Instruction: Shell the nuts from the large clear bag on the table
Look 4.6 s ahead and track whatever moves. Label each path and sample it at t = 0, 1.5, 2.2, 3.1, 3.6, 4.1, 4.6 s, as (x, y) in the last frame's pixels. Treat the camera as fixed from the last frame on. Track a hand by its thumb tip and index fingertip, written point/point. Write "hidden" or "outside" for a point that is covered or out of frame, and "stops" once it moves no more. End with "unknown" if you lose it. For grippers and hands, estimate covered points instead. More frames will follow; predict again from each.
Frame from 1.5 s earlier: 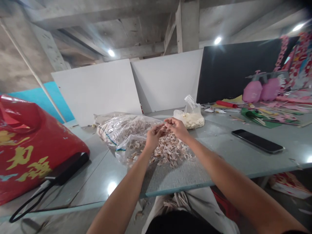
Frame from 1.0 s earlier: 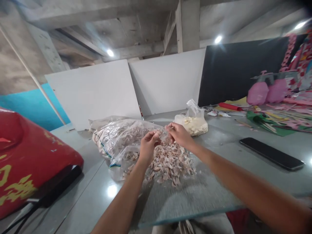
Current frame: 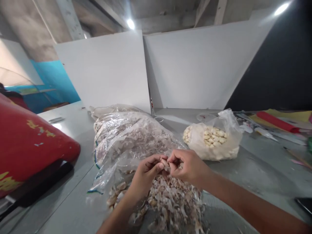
small pale garlic clove: (165, 164) (179, 165) (181, 170) (175, 170) (176, 170) (174, 169) (178, 171)
left hand: (165, 165)/(166, 162) (182, 171)/(182, 157) (182, 178)/(184, 167) (176, 176)/(174, 171) (178, 177)/(176, 173) (173, 171)/(172, 166) (179, 180)/(180, 167)
right hand: (172, 164)/(170, 166) (184, 169)/(182, 170) (188, 168)/(187, 169) (181, 174)/(175, 172) (182, 173)/(178, 171) (180, 175)/(176, 166) (182, 176)/(178, 174)

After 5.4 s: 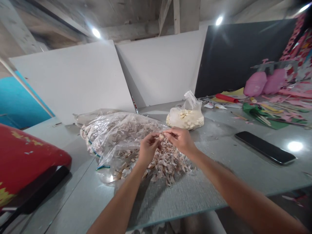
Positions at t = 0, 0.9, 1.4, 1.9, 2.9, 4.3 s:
right hand: (167, 134)/(162, 133) (169, 137)/(167, 137) (164, 136)/(161, 134) (165, 138)/(161, 140) (174, 131)/(171, 130) (167, 137)/(163, 138)

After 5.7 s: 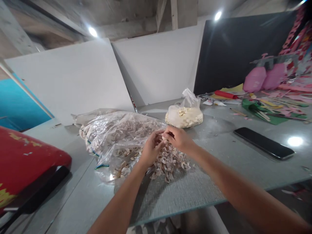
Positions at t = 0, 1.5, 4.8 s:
small pale garlic clove: (163, 136) (162, 136) (143, 140)
left hand: (167, 141)/(164, 134) (165, 139)/(160, 135) (155, 130)/(157, 133)
right hand: (164, 135)/(165, 138) (164, 133)/(162, 134) (147, 142)/(145, 140)

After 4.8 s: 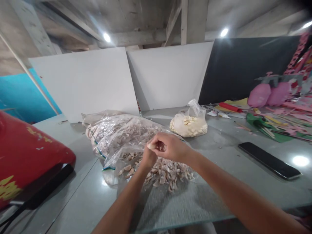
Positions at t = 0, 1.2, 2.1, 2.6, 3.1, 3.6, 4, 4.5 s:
small pale garlic clove: (151, 146) (164, 142) (164, 145) (165, 142) (167, 144) (165, 143) (166, 144) (164, 143)
left hand: (162, 137)/(164, 140) (165, 145)/(164, 142) (166, 148)/(166, 146) (165, 145)/(166, 139) (167, 148)/(169, 142) (166, 145)/(166, 140) (166, 146)/(168, 142) (164, 145)/(165, 140)
right hand: (156, 149)/(154, 146) (169, 144)/(166, 145) (167, 146)/(172, 153) (169, 144)/(165, 141) (171, 147)/(171, 149) (168, 143)/(168, 144) (167, 144)/(169, 146) (166, 147)/(168, 148)

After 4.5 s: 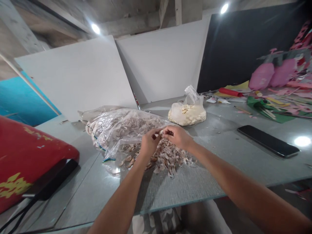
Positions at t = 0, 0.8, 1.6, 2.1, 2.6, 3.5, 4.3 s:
left hand: (162, 135)/(163, 130) (161, 133)/(155, 129) (163, 134)/(161, 126) (163, 135)/(162, 129) (163, 133)/(162, 129) (163, 133)/(161, 128) (163, 135)/(162, 132)
right hand: (163, 136)/(166, 137) (168, 127)/(170, 128) (165, 132)/(161, 132) (166, 134)/(162, 134) (166, 132)/(163, 132) (165, 131)/(161, 131) (166, 134)/(164, 134)

